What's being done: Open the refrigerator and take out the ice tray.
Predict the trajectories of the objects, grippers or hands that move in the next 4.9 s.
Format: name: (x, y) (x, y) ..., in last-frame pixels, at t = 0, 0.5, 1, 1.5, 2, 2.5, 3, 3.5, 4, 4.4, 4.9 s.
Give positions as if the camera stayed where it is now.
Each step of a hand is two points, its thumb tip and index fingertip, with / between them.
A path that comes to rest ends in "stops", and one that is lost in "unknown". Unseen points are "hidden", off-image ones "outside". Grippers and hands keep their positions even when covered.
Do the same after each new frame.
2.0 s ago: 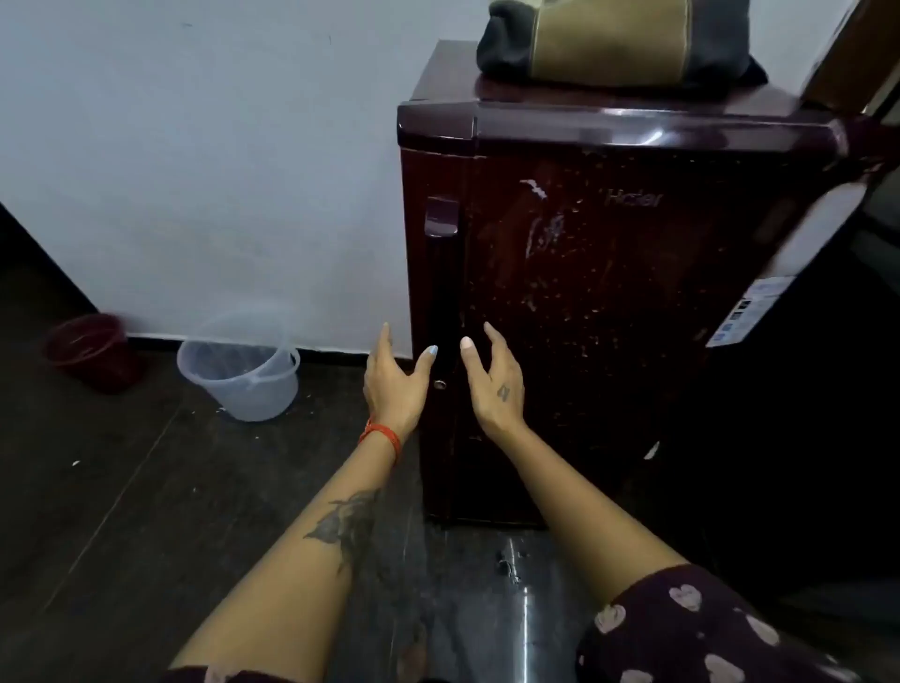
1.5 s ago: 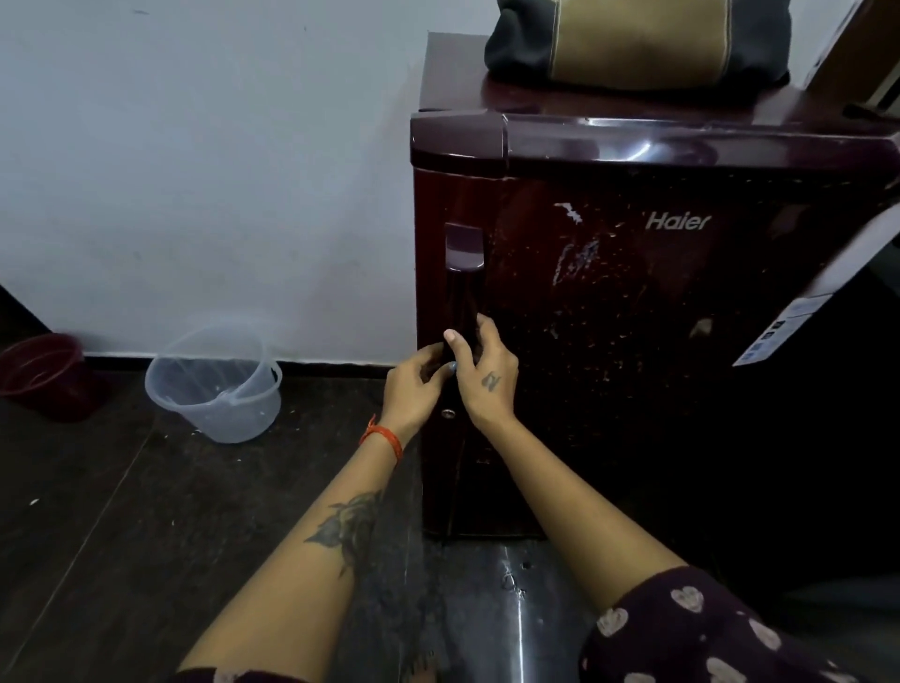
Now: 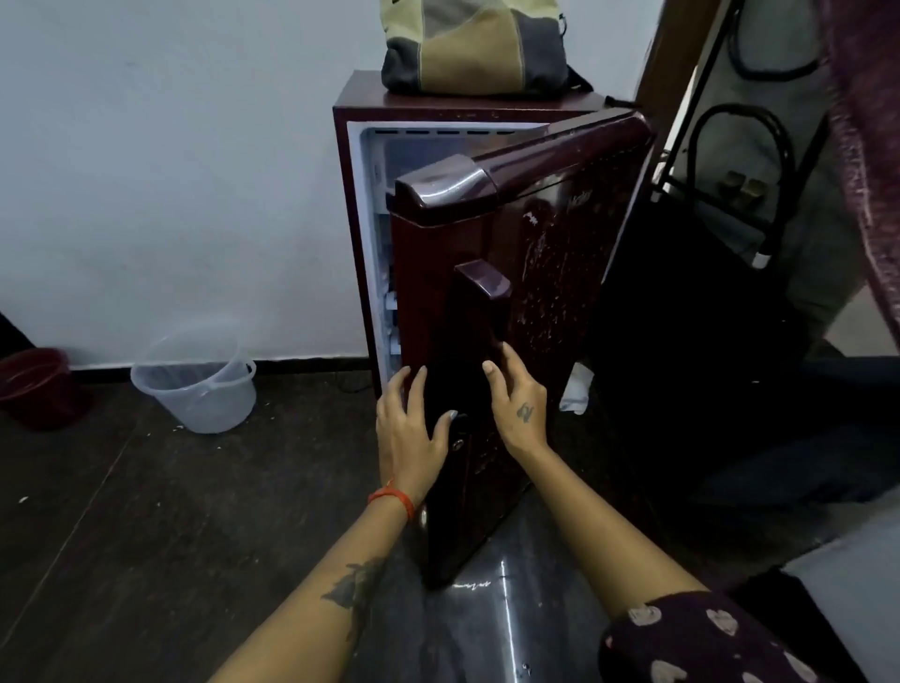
maroon refrigerator door: (513, 317) (537, 332) (562, 345) (605, 360) (631, 370) (632, 367) (683, 364) stops
left hand: (450, 413)/(421, 370) (502, 463)/(471, 382) (573, 495)/(545, 426) (683, 551)/(681, 465) (774, 556)/(781, 473) (734, 533)/(703, 460) (584, 438)/(541, 386) (496, 355)/(465, 323) (468, 295)/(447, 269) (450, 269)/(436, 243) (440, 215)/(424, 194)
right hand: (489, 363)/(502, 341) (498, 470)/(517, 416) (580, 477)/(599, 425) (709, 508)/(752, 457) (797, 515)/(845, 466) (748, 531)/(757, 475) (601, 447)/(620, 408) (517, 361)/(537, 339) (492, 297)/(512, 282) (478, 261)/(497, 250) (472, 208)/(489, 201)

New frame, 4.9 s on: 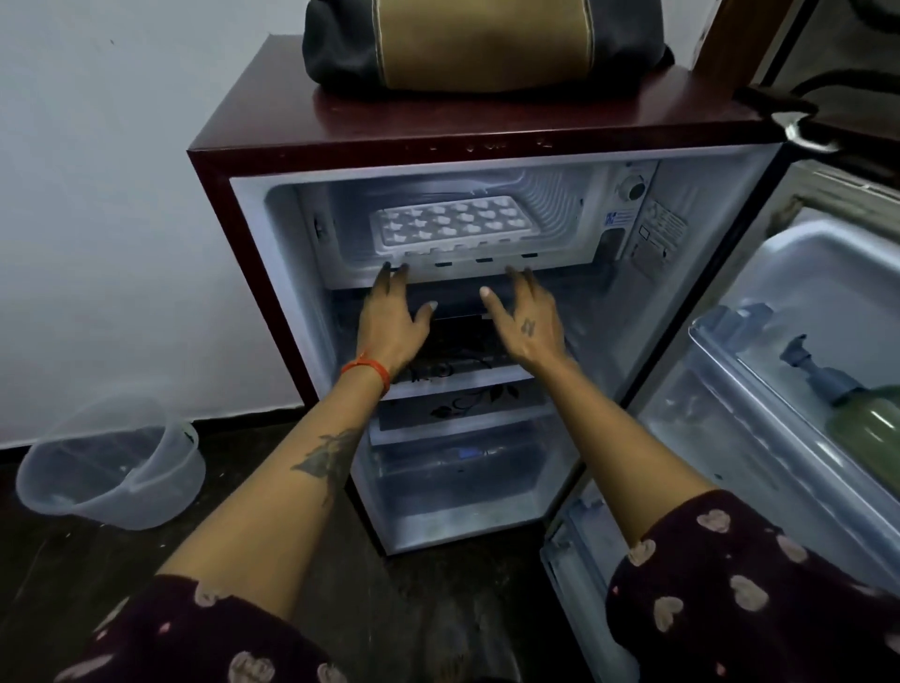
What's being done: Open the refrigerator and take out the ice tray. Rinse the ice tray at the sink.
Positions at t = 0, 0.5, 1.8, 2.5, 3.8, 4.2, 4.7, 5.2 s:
white ice tray: (453, 224) (450, 225) (482, 309) (524, 474) outside hidden hidden hidden
left hand: (432, 300)/(402, 261) (401, 242)/(369, 230) (401, 341)/(403, 330) (409, 511)/(407, 526) outside unknown
right hand: (486, 288)/(511, 265) (516, 226)/(537, 214) (574, 328)/(574, 319) (645, 529)/(678, 552) unknown

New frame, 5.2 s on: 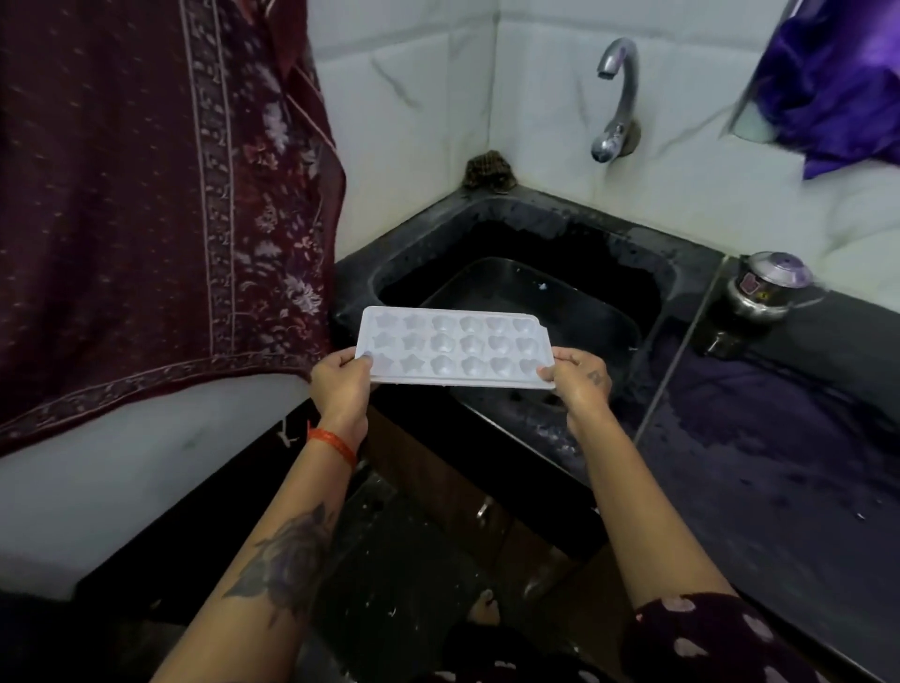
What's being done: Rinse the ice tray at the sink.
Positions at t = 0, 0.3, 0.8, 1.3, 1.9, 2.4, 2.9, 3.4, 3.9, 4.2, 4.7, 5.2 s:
white ice tray: (454, 348) (484, 308) (518, 265) (533, 231) (537, 227) (535, 228) (534, 224) (535, 219) (537, 217) (536, 219) (533, 220) (539, 224)
left hand: (367, 357)/(368, 350) (413, 306)/(415, 307) (452, 255)/(452, 258) (472, 221)/(474, 223) (478, 213)/(480, 218) (477, 214)/(479, 219) (474, 213)/(478, 217) (475, 209)/(479, 212) (477, 205)/(481, 208) (477, 207)/(481, 209) (476, 207)/(479, 210) (481, 211)/(484, 214)
right hand: (542, 370)/(542, 351) (564, 334)/(562, 318) (587, 291)/(591, 281) (604, 221)/(617, 231) (594, 132)/(620, 149) (596, 141)/(618, 144) (602, 208)/(602, 231) (597, 146)/(623, 157) (592, 141)/(615, 124) (595, 143)/(611, 126) (616, 175)/(634, 179) (595, 243)/(602, 240)

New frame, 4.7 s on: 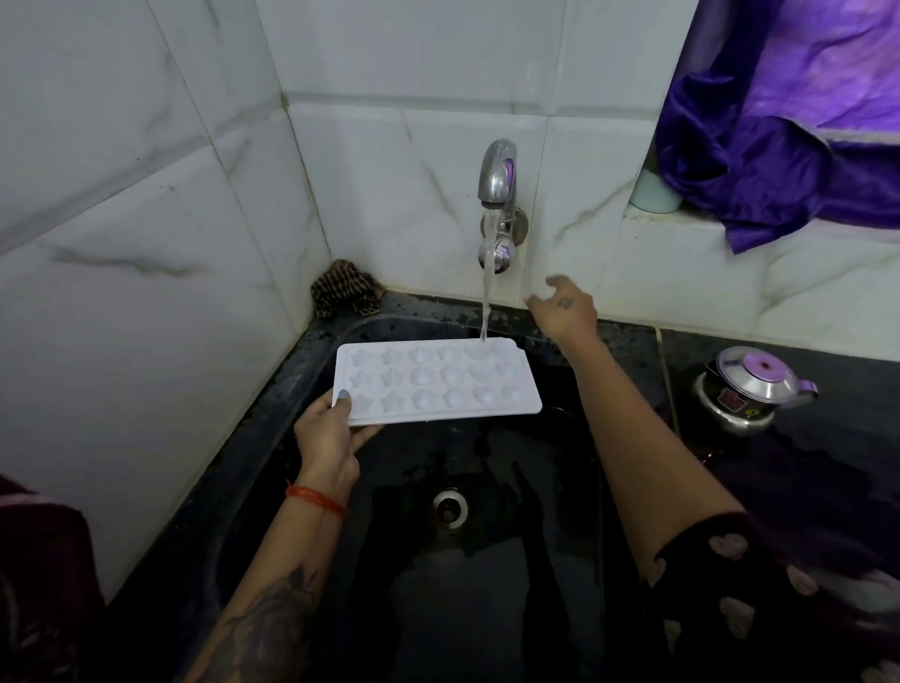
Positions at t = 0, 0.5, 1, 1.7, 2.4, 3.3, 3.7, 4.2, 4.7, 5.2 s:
white ice tray: (436, 380) (448, 387) (482, 389) (537, 388) (533, 385) (461, 376) (468, 373) (483, 379) stops
left hand: (348, 394)/(353, 386) (358, 400)/(364, 392) (390, 406)/(395, 394) (445, 393)/(450, 385) (443, 390)/(448, 379) (374, 377)/(378, 371) (382, 379)/(388, 370) (401, 382)/(405, 373) stops
right hand: (525, 294)/(543, 285) (531, 394)/(534, 378) (576, 395)/(573, 375) (629, 410)/(622, 393) (620, 409)/(622, 386) (550, 393)/(556, 369) (550, 374)/(559, 358) (549, 331)/(556, 330) (475, 256)/(499, 221) (478, 250)/(498, 230)

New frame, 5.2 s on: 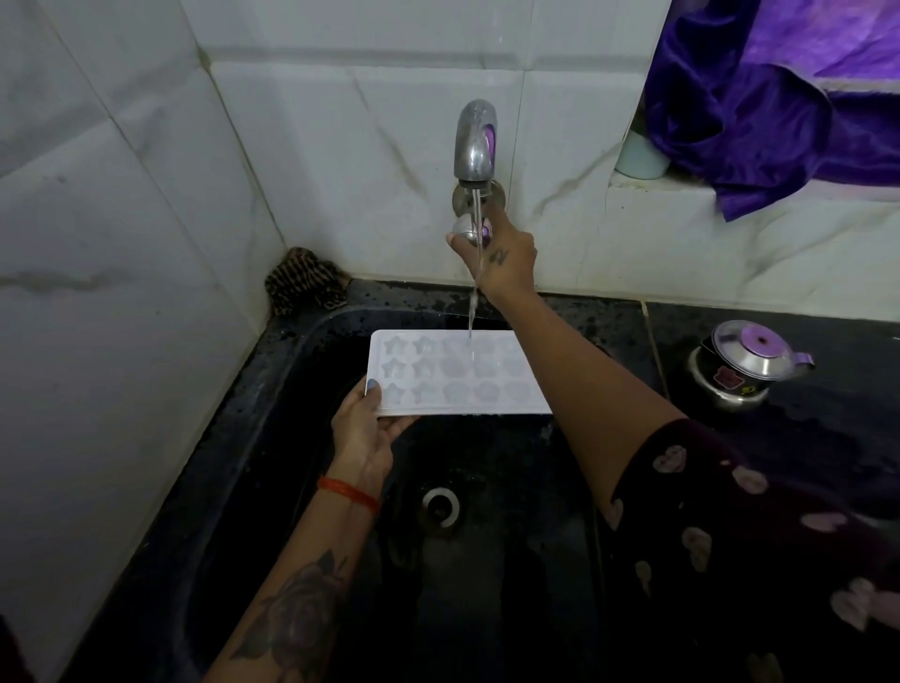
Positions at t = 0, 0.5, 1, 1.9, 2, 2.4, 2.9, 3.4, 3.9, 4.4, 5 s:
white ice tray: (464, 372) (459, 376) (455, 392) (483, 454) (484, 452) (486, 442) (478, 427) (477, 432) (479, 435) (479, 439) (479, 443)
left hand: (381, 384)/(384, 372) (370, 390)/(373, 379) (359, 411)/(361, 396) (361, 430)/(390, 439) (359, 430)/(388, 436) (368, 417)/(390, 418) (360, 410)/(381, 414) (360, 408)/(377, 414) (363, 410)/(379, 418) (363, 408)/(382, 427) (367, 414)/(386, 430)
right hand: (452, 232)/(473, 207) (478, 267)/(489, 228) (544, 385)/(559, 361) (589, 464)/(598, 424) (592, 461)/(602, 420) (586, 413)/(586, 391) (563, 406)/(558, 384) (562, 421)/(556, 387) (560, 417)/(559, 400) (560, 418)/(555, 389) (568, 437)/(566, 403)

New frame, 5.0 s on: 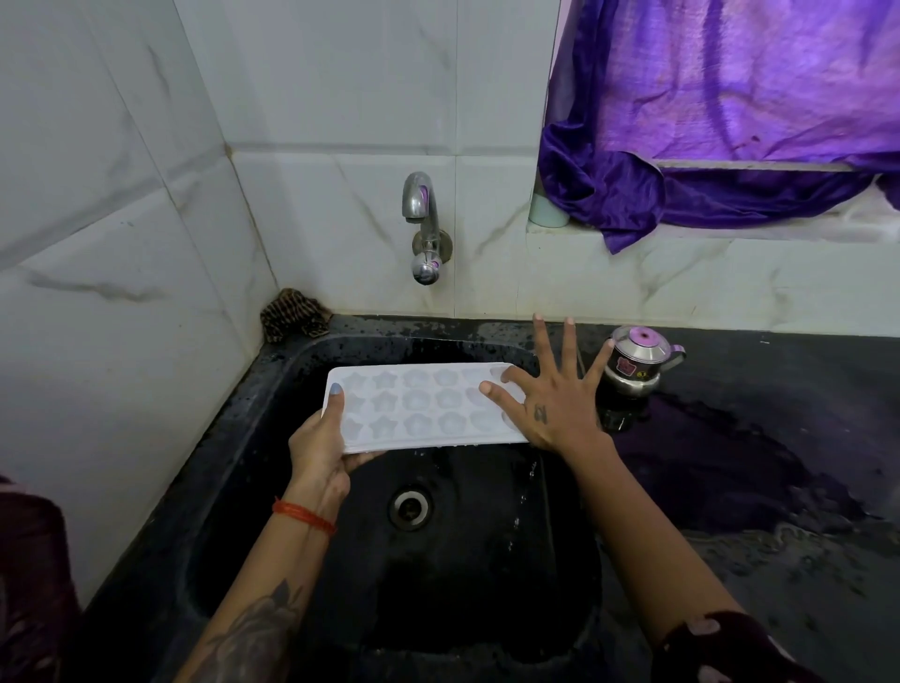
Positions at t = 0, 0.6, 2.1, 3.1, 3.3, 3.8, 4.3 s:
right hand: (485, 383)/(496, 380) (492, 378)/(490, 385) (463, 386)/(472, 380) (466, 390)/(467, 373) (464, 390)/(462, 374) (466, 390)/(473, 383) (448, 389)/(456, 374)

